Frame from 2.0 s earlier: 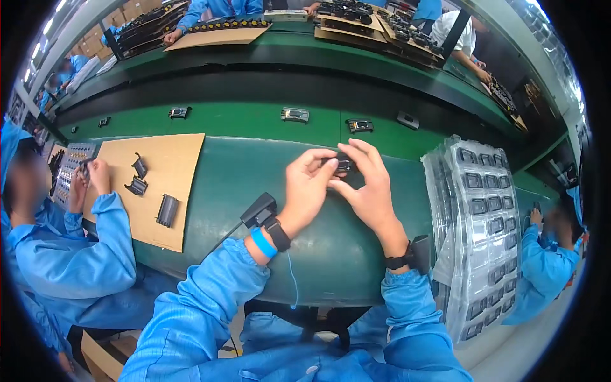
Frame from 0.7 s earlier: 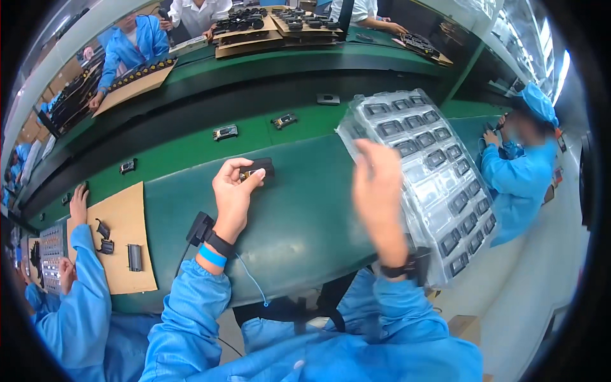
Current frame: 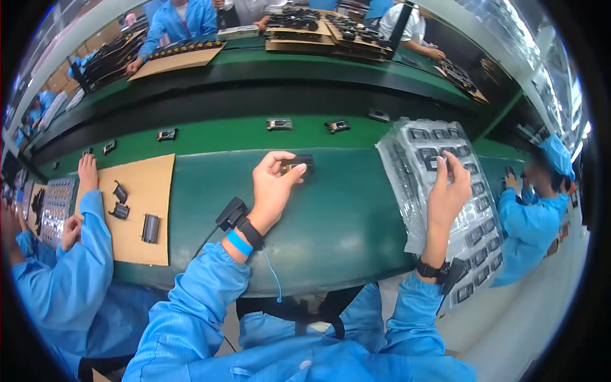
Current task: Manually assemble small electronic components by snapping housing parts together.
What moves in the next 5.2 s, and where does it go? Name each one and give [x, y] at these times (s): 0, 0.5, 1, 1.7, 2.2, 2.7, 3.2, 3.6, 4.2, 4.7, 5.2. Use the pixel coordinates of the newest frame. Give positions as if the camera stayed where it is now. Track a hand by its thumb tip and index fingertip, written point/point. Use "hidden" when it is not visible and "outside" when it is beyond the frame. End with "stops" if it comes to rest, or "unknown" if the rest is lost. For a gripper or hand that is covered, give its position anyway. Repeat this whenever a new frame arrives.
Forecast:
black electronic module body: [298, 165] [304, 173] [307, 156] hidden hidden hidden hidden hidden hidden hidden hidden
dark gray windowed housing cover: [446, 166] [300, 162] [304, 163] [336, 109] [362, 115] stops
black electronic module body: [337, 126] [337, 126] [337, 126] [345, 126] [349, 126] [295, 161] [300, 165] [308, 162] [317, 173] [306, 173] [305, 169]
dark gray windowed housing cover: [461, 271] [461, 271] [461, 271] [461, 271] [461, 271] [461, 271] [461, 271] [461, 271] [462, 270] [458, 280] [398, 216]
left hand: [302, 167]/[296, 157] [280, 154]/[294, 153] [300, 166]/[302, 155] [303, 162]/[293, 148] [297, 162]/[294, 154] [293, 162]/[293, 153] [296, 164]/[297, 155] [301, 167]/[299, 156] [306, 172]/[301, 161] [305, 171]/[300, 162] [299, 162]/[302, 158]
right hand: [435, 162]/[440, 156] [316, 157]/[313, 153] [317, 159]/[318, 151] [347, 106]/[347, 102] [344, 130]/[359, 110] [300, 176]/[304, 154] [313, 165]/[311, 154] [309, 166]/[309, 155] [460, 269]/[467, 261] [453, 284]/[462, 272] [410, 227]/[415, 211]

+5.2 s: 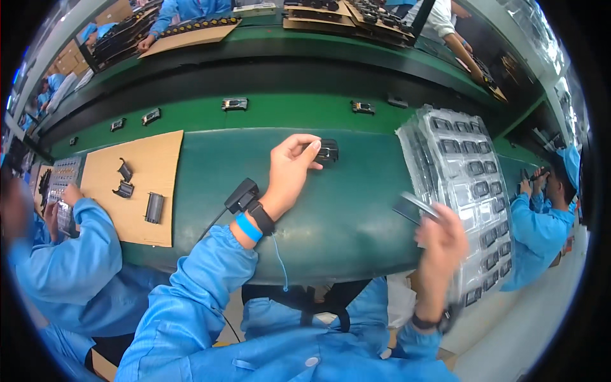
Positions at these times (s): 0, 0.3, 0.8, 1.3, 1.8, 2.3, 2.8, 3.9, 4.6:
black electronic module body: [324, 151] [324, 158] [324, 158] [316, 134] hidden hidden hidden hidden hidden
dark gray windowed housing cover: [415, 208] [323, 146] [322, 147] [317, 144] [372, 104] stops
black electronic module body: [363, 107] [363, 107] [363, 107] [363, 107] [380, 106] [315, 142] [323, 150] [329, 164] [329, 162]
dark gray windowed housing cover: [473, 296] [473, 296] [473, 296] [473, 296] [473, 296] [473, 296] [473, 296] [474, 297] [414, 233]
left hand: [317, 143]/[320, 139] [305, 134]/[316, 134] [315, 144]/[320, 134] [311, 144]/[309, 131] [322, 148]/[320, 140] [306, 143]/[310, 136] [315, 149]/[314, 140] [309, 151]/[308, 144] [319, 154]/[317, 145]
right hand: [428, 222]/[434, 206] [337, 148]/[335, 137] [334, 150]/[335, 138] [333, 143]/[332, 131] [383, 108]/[389, 96] [323, 154]/[323, 137] [331, 151]/[329, 140] [457, 306]/[468, 298] [429, 245]/[436, 229]

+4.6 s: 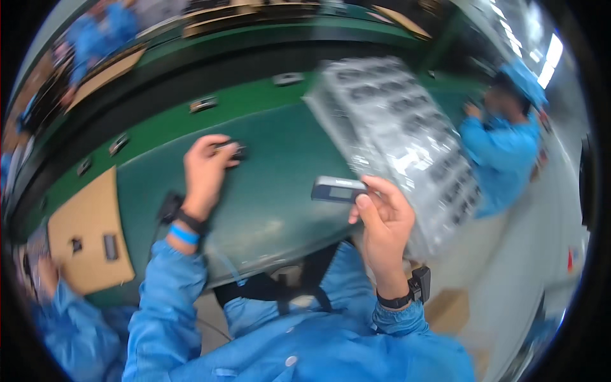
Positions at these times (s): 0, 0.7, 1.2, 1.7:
black electronic module body: [232, 151] [228, 148] [223, 134] [229, 147]
dark gray windowed housing cover: [339, 190] [225, 141] [229, 140] [230, 143]
left hand: [232, 146]/[229, 139] [208, 134]/[221, 132] [224, 140]/[224, 126] [227, 141]/[225, 128]
right hand: [363, 198]/[364, 180] [245, 138]/[241, 127] [247, 136]/[245, 125] [249, 144]/[246, 133]

